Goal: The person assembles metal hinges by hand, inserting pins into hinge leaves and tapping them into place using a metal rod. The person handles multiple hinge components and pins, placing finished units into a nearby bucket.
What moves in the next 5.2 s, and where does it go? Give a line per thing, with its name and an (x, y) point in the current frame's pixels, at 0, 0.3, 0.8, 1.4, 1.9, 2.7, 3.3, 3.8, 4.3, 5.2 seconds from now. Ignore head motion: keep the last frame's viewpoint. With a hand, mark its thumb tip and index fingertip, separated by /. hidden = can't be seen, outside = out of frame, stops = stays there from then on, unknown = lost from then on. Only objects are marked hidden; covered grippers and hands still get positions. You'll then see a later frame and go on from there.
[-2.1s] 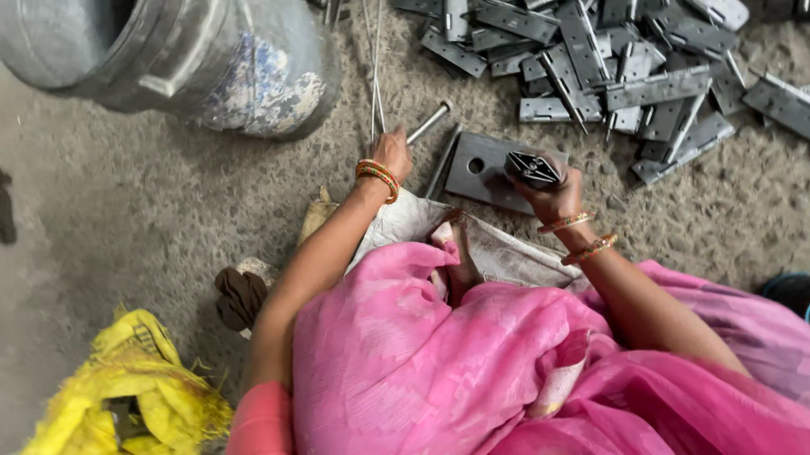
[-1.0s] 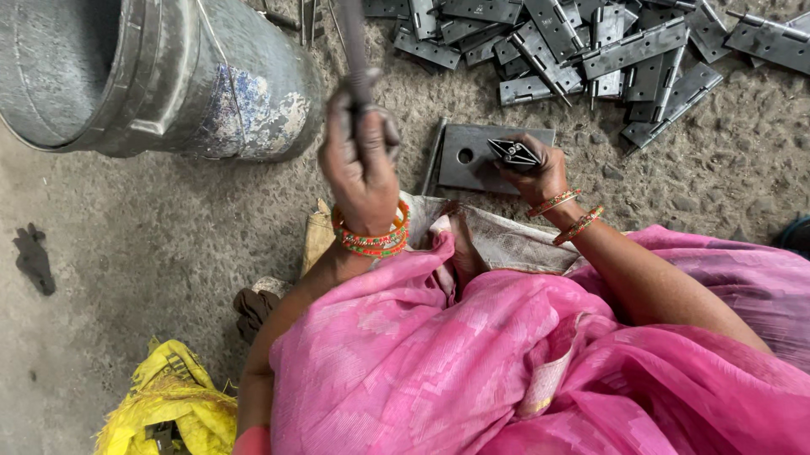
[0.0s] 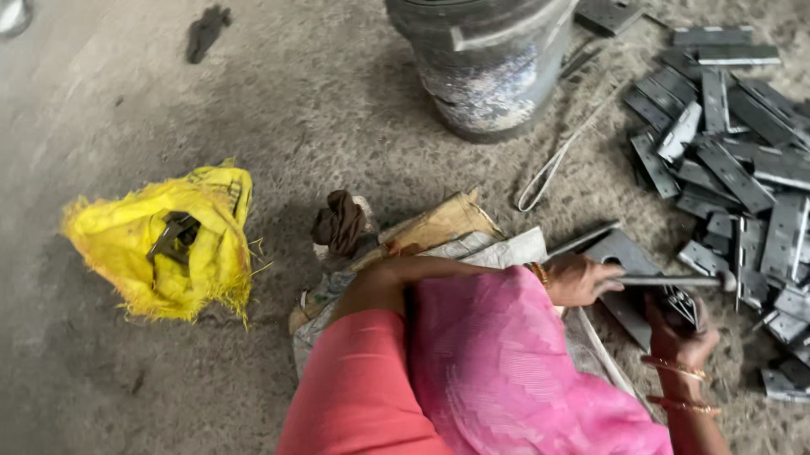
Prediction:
long steel bolt: (664, 281) (616, 213) (578, 218) stops
bundle of steel hinges: (677, 307) (675, 303) (687, 324) (659, 323) (666, 244) hidden hidden hidden hidden hidden
plain dark metal rod: (582, 240) (582, 240) (582, 240) (582, 240) (582, 240) (582, 240) (593, 227) hidden hidden (597, 30)
left hand: (620, 289)/(626, 278) (602, 220)/(595, 221) (580, 227)/(569, 215) (621, 351)/(621, 346) (616, 282)/(623, 270) (583, 234)/(583, 228) (592, 234)/(596, 221) unknown
right hand: (647, 301)/(667, 295) (659, 296)/(674, 295) (724, 306)/(729, 314) (661, 311)/(671, 313) (695, 312)/(722, 276) (774, 310)/(781, 296) (800, 308)/(805, 293) outside outside outside

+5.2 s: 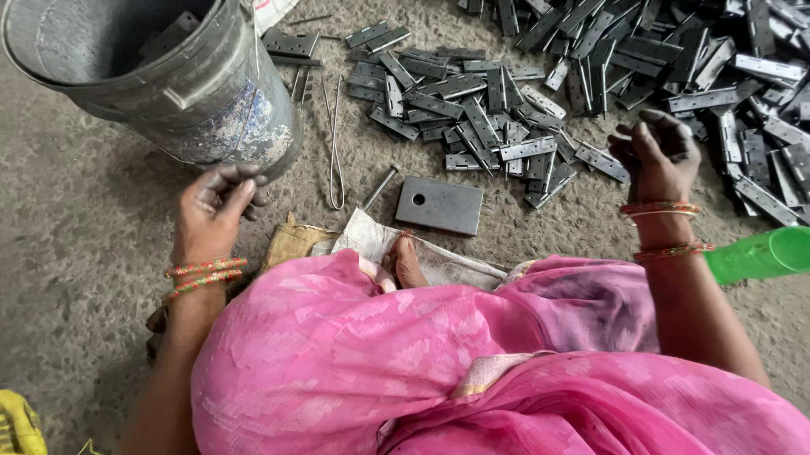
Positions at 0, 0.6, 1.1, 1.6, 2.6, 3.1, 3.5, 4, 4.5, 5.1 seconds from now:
steel butt hinge: hidden hidden hidden hidden hidden hidden hidden (447, 160) (424, 134) (433, 196)
left hand: (255, 178)/(258, 166) outside unknown
right hand: (639, 126)/(642, 113) (744, 175)/(765, 138) (804, 284)/outside (616, 272)/(614, 234) (468, 136)/(470, 126) (445, 151)/(440, 133) (452, 131)/(446, 113) (462, 121)/(469, 108) (486, 170)/(489, 164) (444, 179)/(444, 184)

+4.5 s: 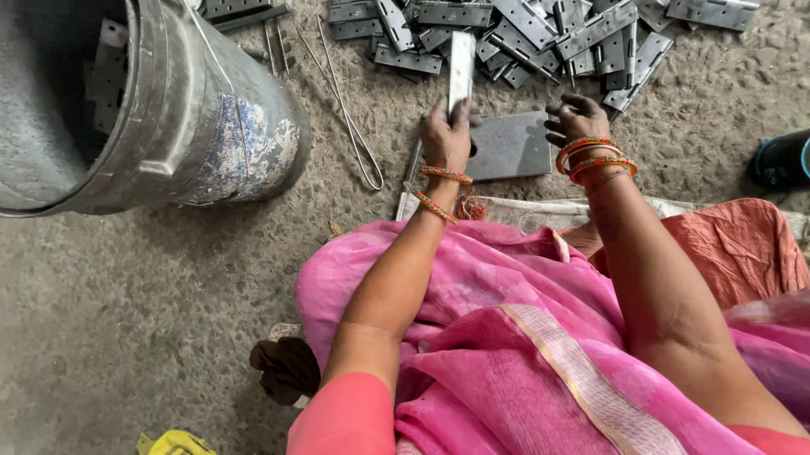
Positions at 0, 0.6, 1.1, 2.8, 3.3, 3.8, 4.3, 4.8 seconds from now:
steel butt hinge: (461, 76) (486, 147) (508, 126) hidden hidden (508, 163) stops
steel butt hinge: hidden hidden hidden hidden hidden hidden (526, 122) (509, 144)
left hand: (468, 99)/(468, 100) (473, 159)/(464, 135) (495, 129)/(486, 121) (470, 93)/(464, 91) (470, 92)/(472, 90) (460, 84)/(458, 85) (473, 132)/(464, 110) (490, 162)/(492, 148)
right hand: (558, 99)/(559, 87) (503, 129)/(502, 131) (514, 115)/(512, 120) (515, 80)/(516, 37) unknown

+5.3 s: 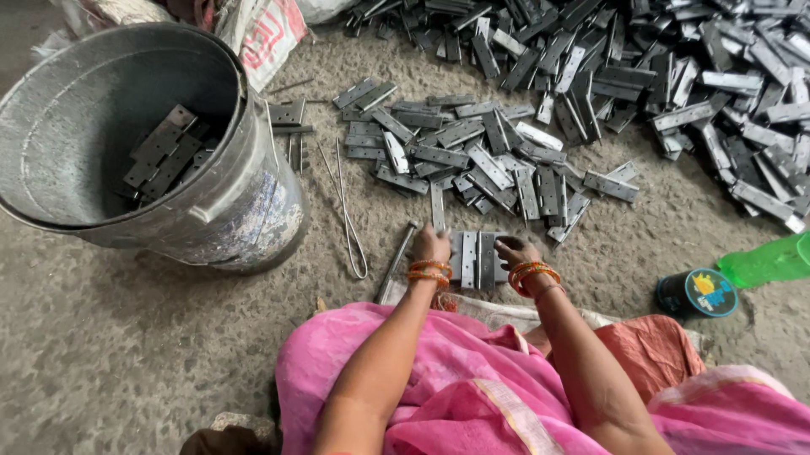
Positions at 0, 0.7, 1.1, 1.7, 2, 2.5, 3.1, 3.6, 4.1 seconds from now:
steel butt hinge: (438, 209) (445, 227) (438, 230) (490, 230) (490, 234) (496, 229) (487, 238) (469, 248) (474, 254)
left hand: (451, 223)/(439, 221) (440, 237)/(435, 231) (440, 249)/(431, 240) (491, 244)/(477, 246) (481, 242)/(478, 235) (482, 247)/(476, 245) (488, 257)/(486, 252) (488, 271)/(473, 272) (485, 236)/(484, 232)
right hand: (489, 234)/(489, 230) (484, 247)/(486, 241) (481, 247)/(480, 244) (495, 229)/(492, 230) (500, 231)/(495, 226) (501, 231)/(498, 227) (509, 235)/(509, 226) (497, 247)/(494, 239) (515, 230)/(515, 226)

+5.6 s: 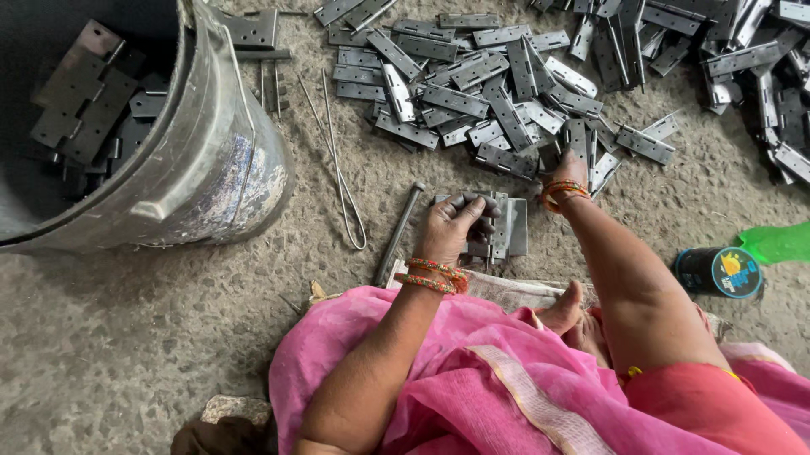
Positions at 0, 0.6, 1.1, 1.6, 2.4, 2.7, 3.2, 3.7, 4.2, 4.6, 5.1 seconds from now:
steel butt hinge: (575, 142) (560, 220) (499, 219) (463, 175) (476, 189) (468, 207) (468, 194) (514, 215) (530, 206) (532, 207) (525, 231)
left hand: (479, 201)/(489, 206) (502, 211)/(504, 213) (503, 228)/(499, 227) (461, 208)/(452, 183) (464, 219)/(457, 207) (460, 231)/(449, 206) (461, 222)/(450, 203) (495, 243)/(490, 225) (507, 223)/(499, 215) (505, 226)/(501, 211) (522, 236)/(519, 235)
right hand: (538, 156)/(556, 153) (556, 201)/(560, 194) (510, 217)/(506, 201) (491, 253)/(495, 218) (491, 253)/(501, 213) (491, 254)/(501, 212) (495, 248)/(500, 214) (516, 211)/(512, 212) (529, 210)/(529, 204) (541, 204)/(534, 199) (541, 220)/(534, 214)

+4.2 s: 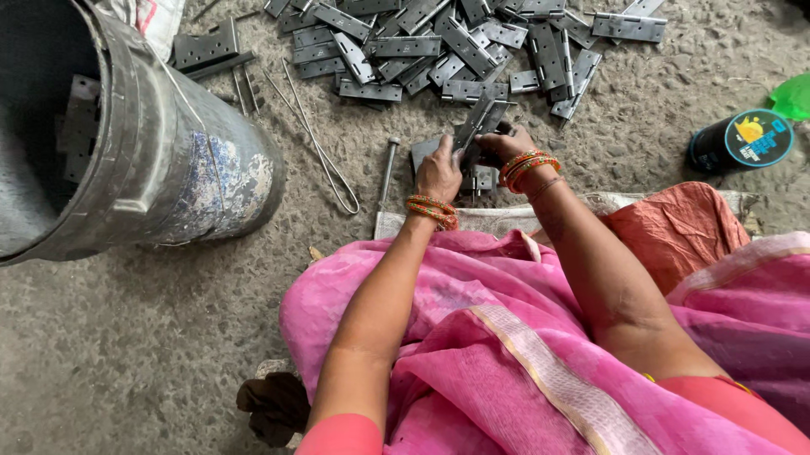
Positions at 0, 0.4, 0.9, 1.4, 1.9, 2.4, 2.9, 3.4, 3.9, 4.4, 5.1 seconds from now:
long steel bolt: (386, 183) (386, 183) (386, 183) (386, 183) (386, 183) (386, 183) (386, 183) (386, 183) (386, 183) (386, 175) (396, 130)
steel butt hinge: hidden hidden hidden hidden hidden (510, 161) (482, 137) (481, 139) (483, 140) (492, 134) (488, 139)
steel butt hinge: (478, 179) (478, 179) hidden hidden hidden (509, 155) (476, 135) (473, 137) (482, 138) (494, 132) (494, 136)
steel butt hinge: (478, 126) (478, 128) (477, 152) (486, 156) (482, 154) (515, 153) (481, 131) (482, 132) (483, 133) (494, 128) (490, 132)
left hand: (461, 150)/(452, 144) (458, 153)/(452, 140) (474, 158)/(476, 159) (489, 172)/(464, 159) (470, 180)/(459, 159) (496, 180)/(493, 157) (477, 161)/(466, 144) (458, 166)/(455, 122) (375, 155)/(371, 147) (378, 199)/(374, 198) (401, 141)/(396, 152)
right hand: (476, 131)/(478, 125) (483, 121)/(478, 119) (485, 137)/(481, 133) (506, 134)/(506, 130) (495, 132)/(500, 135) (497, 151)/(535, 148) (474, 144)/(485, 134) (467, 153)/(471, 125) (463, 149)/(470, 129) (471, 142)/(479, 126) (465, 144)/(476, 119)

